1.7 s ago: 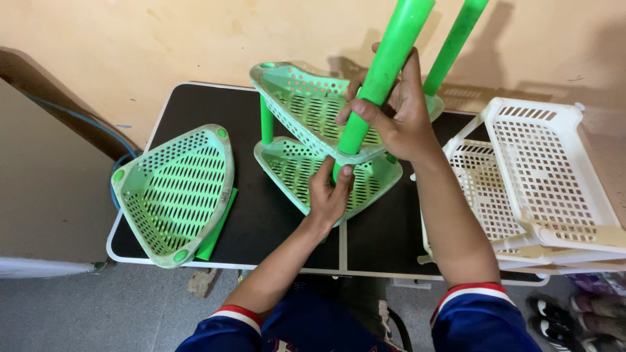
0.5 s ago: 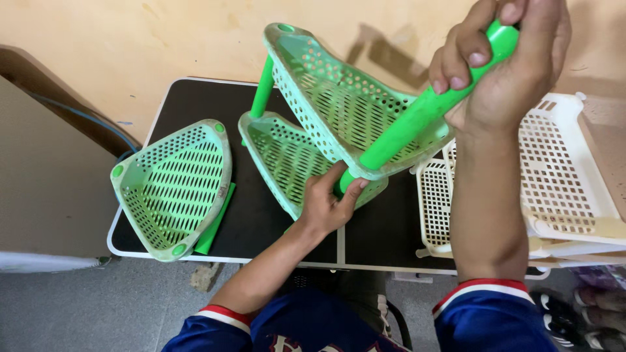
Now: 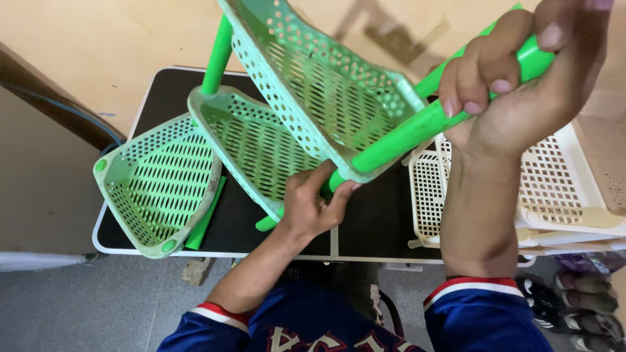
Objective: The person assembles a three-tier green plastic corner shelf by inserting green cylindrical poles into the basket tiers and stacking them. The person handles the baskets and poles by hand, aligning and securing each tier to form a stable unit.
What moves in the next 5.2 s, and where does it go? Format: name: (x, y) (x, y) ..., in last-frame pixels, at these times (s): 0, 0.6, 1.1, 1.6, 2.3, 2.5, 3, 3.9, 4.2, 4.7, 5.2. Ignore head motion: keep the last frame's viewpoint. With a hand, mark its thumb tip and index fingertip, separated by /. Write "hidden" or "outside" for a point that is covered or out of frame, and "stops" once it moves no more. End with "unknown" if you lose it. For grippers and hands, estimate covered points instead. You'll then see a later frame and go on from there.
green tiered corner shelf frame: (308, 112) (308, 101) (311, 88) (315, 99) (343, 119) (343, 120) (340, 92) (350, 98) (345, 104) stops
green plastic pole: (440, 115) (431, 78) (427, 88) (426, 88) (509, 104) (496, 89) (438, 31) (437, 35) (417, 50) stops
green plastic pole: (206, 217) (206, 217) (206, 217) (206, 217) (206, 217) (206, 217) (206, 217) (206, 217) (206, 217) (206, 217) (194, 223)
left hand: (358, 182)/(349, 163) (350, 163)/(339, 148) (365, 155)/(356, 146) (383, 167)/(368, 141) (263, 127)/(269, 105) (266, 135)/(286, 113) (311, 127)/(301, 105) (326, 116)/(307, 105) (301, 129)/(284, 112) (198, 209)/(199, 206) (191, 256)/(179, 253)
right hand: (605, 19)/(533, 59) (580, 40)/(510, 61) (401, 141)/(380, 125) (401, 120)/(389, 114) (443, 111)/(416, 98) (453, 107)/(419, 98) (377, 134)/(396, 111) (398, 124)/(419, 105) (391, 132)/(401, 121) (238, 167)/(232, 165) (227, 193)/(224, 175)

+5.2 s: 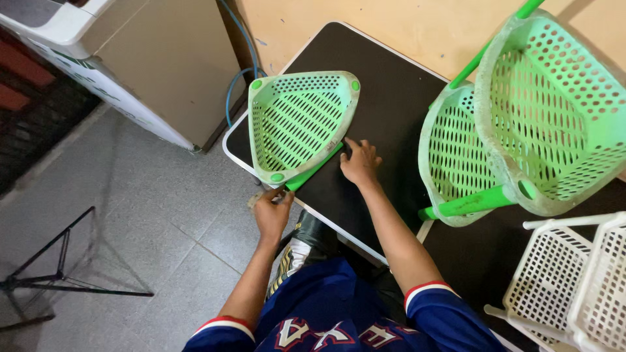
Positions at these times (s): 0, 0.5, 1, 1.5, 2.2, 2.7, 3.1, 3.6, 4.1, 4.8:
green tiered corner shelf frame: (523, 132) (523, 132) (523, 132) (523, 132) (523, 132) (535, 121) (529, 132) (527, 134) (524, 133) (529, 133)
green plastic pole: (313, 168) (328, 165) (343, 163) (316, 156) (491, 136) outside outside outside outside outside
left hand: (291, 193)/(282, 185) (309, 196)/(297, 185) (324, 188)/(310, 180) (282, 151)/(273, 141) (418, 144)/(426, 142) (512, 199)/(509, 209) (511, 212)/(495, 219) (527, 215)/(513, 214) (539, 246)/(524, 223) (537, 252)/(522, 226)
right hand: (342, 155)/(347, 138) (354, 158)/(356, 143) (370, 151)/(371, 140) (343, 156)/(360, 126) (448, 166)/(451, 152) outside outside outside outside outside

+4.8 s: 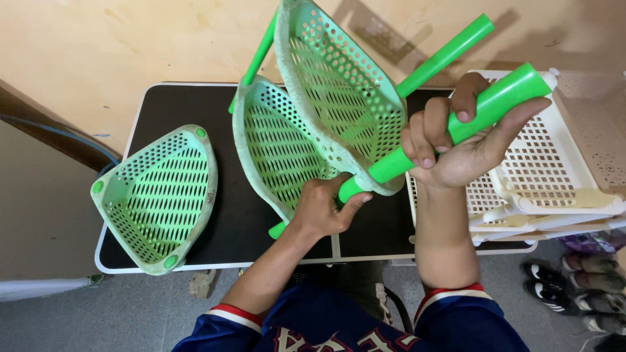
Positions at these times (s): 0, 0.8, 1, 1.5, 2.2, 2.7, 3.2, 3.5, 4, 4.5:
green tiered corner shelf frame: (323, 112) (332, 108) (327, 102) (318, 87) (308, 98) (316, 130) (317, 118) (317, 117) (314, 125) (314, 125)
green plastic pole: (445, 56) (478, 42) (467, 31) (441, 28) (383, 23) (345, 28) (322, 24) (321, 20) outside outside
green plastic pole: (455, 124) (469, 142) (458, 130) (397, 117) (389, 104) (453, 113) (448, 77) (449, 74) (400, 124) (400, 124)
left hand: (371, 198)/(356, 183) (372, 204)/(361, 181) (368, 195)/(358, 175) (343, 174)/(335, 159) (348, 172)/(336, 169) (223, 105)/(192, 80) (243, 108)/(224, 92) (243, 111)/(207, 89) (228, 135)/(168, 104) (144, 218)/(91, 216)
right hand: (550, 115)/(460, 124) (556, 148)/(466, 143) (536, 133)/(449, 116) (393, 111)/(412, 107) (381, 122)/(376, 105) (406, 134)/(382, 108) (426, 98)/(402, 93) (433, 105)/(434, 95) (317, 176)/(313, 176) (213, 199)/(207, 186)

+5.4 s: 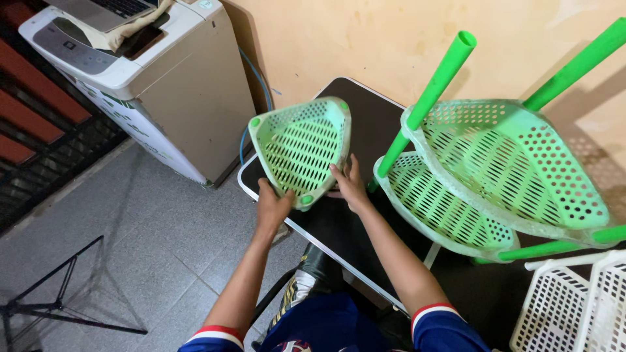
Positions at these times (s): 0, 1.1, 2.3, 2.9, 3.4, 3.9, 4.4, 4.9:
green tiered corner shelf frame: (484, 186) (484, 186) (484, 186) (484, 186) (484, 186) (484, 186) (509, 174) (468, 157)
green triangular basket with caps: (301, 152) (296, 167) (276, 134) (267, 141) (340, 146) (530, 115) outside outside
green plastic pole: (577, 66) (577, 66) (577, 66) (577, 66) (577, 66) (577, 66) (577, 66) (616, 87)
green plastic pole: (610, 235) (610, 235) (610, 235) (610, 235) (610, 235) (610, 235) (610, 235) (592, 210)
left hand: (291, 189)/(274, 183) (232, 175)/(238, 156) (197, 198)/(212, 166) (214, 181)/(192, 162) (260, 203)/(253, 157) (389, 181)/(395, 148) (498, 196)/(446, 162) (437, 150)/(415, 126)
right hand: (331, 167)/(351, 155) (350, 173)/(345, 142) (332, 166)/(356, 147) (346, 180)/(375, 147) (461, 253)/(483, 212) outside/(613, 244) outside outside

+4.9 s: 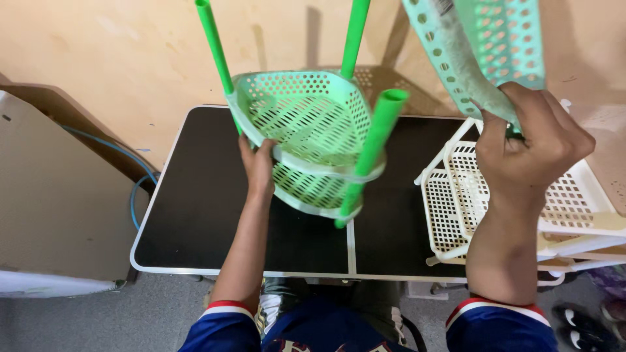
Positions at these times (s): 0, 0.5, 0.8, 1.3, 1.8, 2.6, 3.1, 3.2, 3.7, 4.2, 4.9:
green tiered corner shelf frame: (305, 132) (266, 133) (227, 145) (226, 148) (231, 154) (234, 146) (242, 147) (243, 145) (239, 146) (235, 147) (232, 148)
green triangular basket with caps: (479, 54) (453, 68) (400, 94) (381, 111) (360, 124) (366, 123) (370, 128) (369, 128) (361, 123) (355, 126) (353, 119)
green plastic pole: (354, 37) (355, 66) (323, 112) (324, 137) (324, 152) (328, 150) (328, 163) (329, 164) (326, 157) (323, 149) (319, 132)
green plastic pole: (379, 133) (329, 169) (311, 186) (316, 204) (322, 212) (324, 200) (322, 195) (321, 193) (320, 186) (321, 192) (332, 197)
left hand: (274, 140)/(250, 127) (250, 151)/(201, 104) (227, 153)/(186, 98) (241, 153)/(216, 97) (256, 157)/(235, 110) (268, 147)/(254, 109) (357, 209)/(343, 188) (357, 207)/(344, 185) (353, 197)/(340, 179) (357, 203)/(344, 181) (363, 202)/(351, 183)
right hand: (507, 115)/(505, 96) (481, 79)/(478, 96) (430, 121)/(430, 114) (393, 152)/(393, 143) (375, 170)/(374, 160) (377, 165)/(375, 156) (377, 163)/(376, 153) (378, 165)/(377, 146) (387, 167)/(378, 137) (379, 172)/(370, 142) (361, 189)/(370, 141)

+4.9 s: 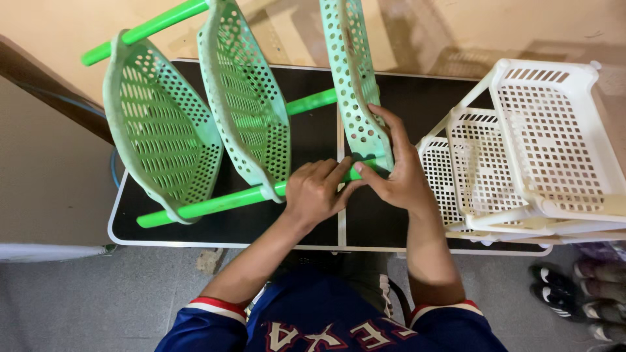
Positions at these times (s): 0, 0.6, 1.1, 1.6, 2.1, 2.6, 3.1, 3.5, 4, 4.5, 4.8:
green tiered corner shelf frame: (210, 117) (199, 137) (212, 147) (197, 99) (204, 101) (194, 104) (194, 103) (197, 105) (203, 119) (203, 130) (185, 152)
green triangular basket with caps: (354, 83) (352, 85) (342, 87) (361, 88) (378, 95) (372, 90) (371, 91) (368, 92) (369, 95) (372, 94) (357, 100)
green plastic pole: (313, 102) (311, 95) (296, 96) (313, 28) (324, 42) (305, 31) (304, 31) (307, 34) (304, 32) (301, 32) (266, 32)
green plastic pole: (328, 178) (339, 192) (330, 199) (323, 155) hidden hidden hidden hidden hidden (315, 132) (303, 104)
left hand: (362, 182)/(350, 160) (290, 82)/(277, 60) (297, 10)/outside (338, 94)/(323, 50) (349, 149)/(353, 120) (340, 141)/(342, 113) (338, 144)/(344, 114) (344, 149)/(351, 119) (353, 161)/(357, 134) (358, 193)/(355, 148) (295, 176)/(288, 131)
right hand: (360, 168)/(373, 111) (370, 194)/(377, 145) (356, 200)/(362, 161) (350, 176)/(360, 145) (400, 123)/(393, 105) (393, 129)/(386, 110) (389, 131)/(389, 104) (393, 135)/(385, 109) (403, 142)/(384, 130) (370, 169)/(385, 135) (362, 194)/(372, 167)

